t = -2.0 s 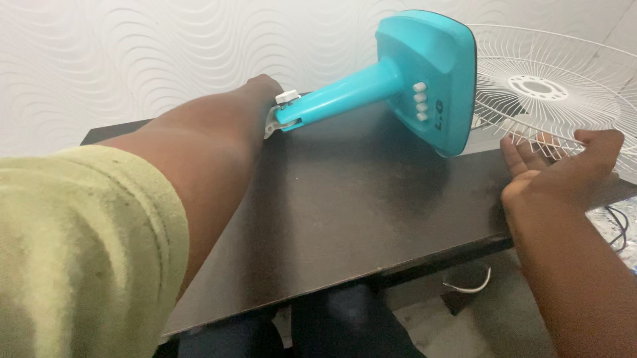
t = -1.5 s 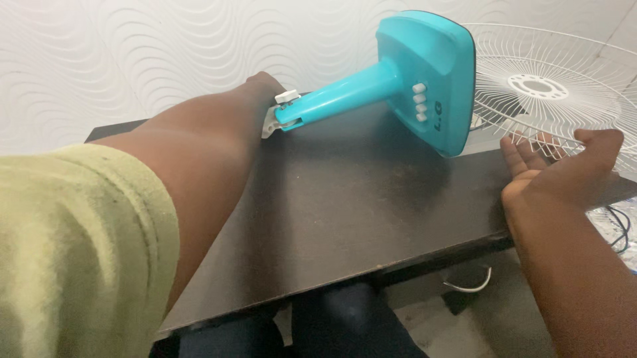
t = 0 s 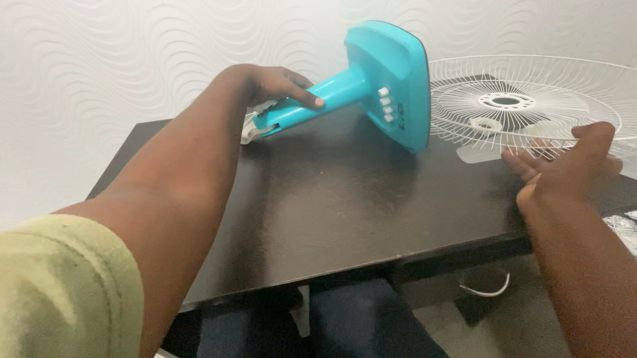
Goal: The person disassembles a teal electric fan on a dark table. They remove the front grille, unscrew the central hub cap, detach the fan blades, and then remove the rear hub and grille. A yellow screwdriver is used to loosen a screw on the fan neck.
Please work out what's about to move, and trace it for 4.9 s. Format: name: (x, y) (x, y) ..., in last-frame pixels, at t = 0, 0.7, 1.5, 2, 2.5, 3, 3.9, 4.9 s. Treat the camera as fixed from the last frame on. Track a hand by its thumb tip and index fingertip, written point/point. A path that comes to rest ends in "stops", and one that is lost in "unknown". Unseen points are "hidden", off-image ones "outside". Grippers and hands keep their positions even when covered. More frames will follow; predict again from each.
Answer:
left hand: (316, 112)/(314, 91) (314, 120)/(307, 91) (347, 98)/(317, 95) stops
right hand: (578, 137)/(617, 159) (578, 136)/(585, 155) (591, 142)/(597, 163) (594, 144)/(599, 162) (599, 143)/(601, 163) (599, 141)/(600, 165) (599, 143)/(597, 159) (598, 144)/(601, 162)

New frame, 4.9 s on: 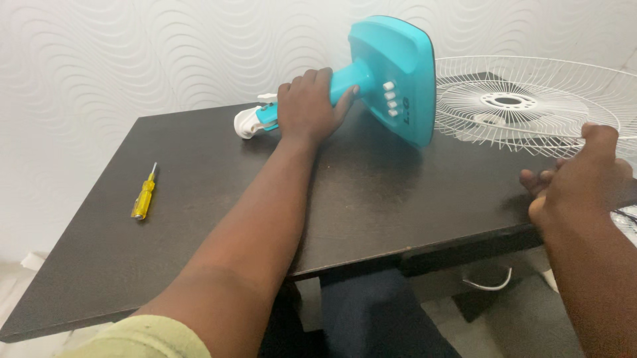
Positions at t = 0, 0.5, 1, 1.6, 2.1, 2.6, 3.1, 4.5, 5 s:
teal fan stand with base: (362, 77) (363, 78) (352, 77) (342, 76) stops
left hand: (354, 90)/(329, 79) (354, 90)/(329, 80) (347, 87)/(320, 85) (338, 85)/(312, 85) stops

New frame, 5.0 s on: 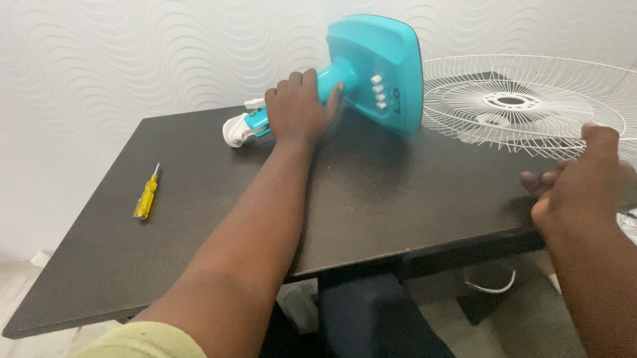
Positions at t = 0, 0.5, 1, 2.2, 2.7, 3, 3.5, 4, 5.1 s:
teal fan stand with base: (341, 75) (338, 80) (326, 83) stops
yellow screwdriver: (148, 194) (148, 194) (148, 194) (148, 194) (148, 194) (148, 194) (162, 188) (241, 148) (276, 93)
left hand: (338, 87)/(312, 84) (334, 91)/(310, 88) (277, 89)/(259, 85) (225, 115)/(217, 130) (210, 110)/(204, 126) (169, 148)/(137, 147) (197, 147)/(190, 134) (208, 120)/(202, 113) (254, 138)/(238, 114)
right hand: (593, 135)/(602, 156) (579, 153)/(573, 166) (361, 130)/(367, 123) (261, 132)/(267, 135) (261, 132)/(266, 133) (259, 131)/(265, 133) (260, 132)/(266, 135) (250, 146)/(259, 143) (279, 97)/(282, 120)

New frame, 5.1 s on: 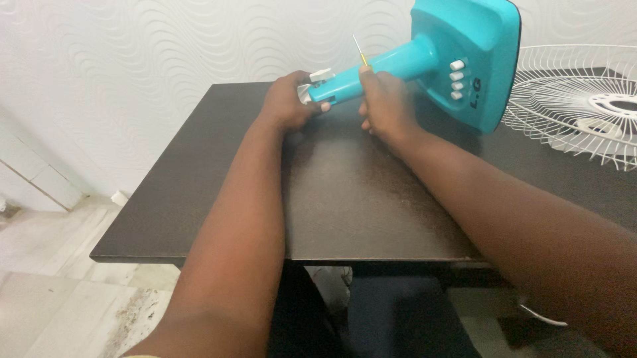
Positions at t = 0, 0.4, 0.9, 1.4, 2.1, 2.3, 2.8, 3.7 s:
teal fan stand with base: (420, 57) (413, 54) (405, 44) (393, 36) (398, 33) (402, 32) stops
yellow screwdriver: (365, 63) (363, 62) (362, 62) (357, 66) (354, 70) (356, 74) (351, 76) (331, 77)
left hand: (327, 111)/(314, 83) (324, 113)/(309, 78) (319, 118)/(303, 81) (315, 120)/(298, 84) (315, 119)/(298, 82) (314, 111)/(302, 76) (313, 112)/(301, 77) (317, 104)/(302, 79)
right hand: (365, 68)/(361, 95) (365, 70)/(362, 96) (364, 69)/(361, 93) (358, 72)/(357, 91) (350, 75)/(352, 95) (334, 88)/(345, 96) (329, 95)/(342, 101) (313, 97)/(333, 91)

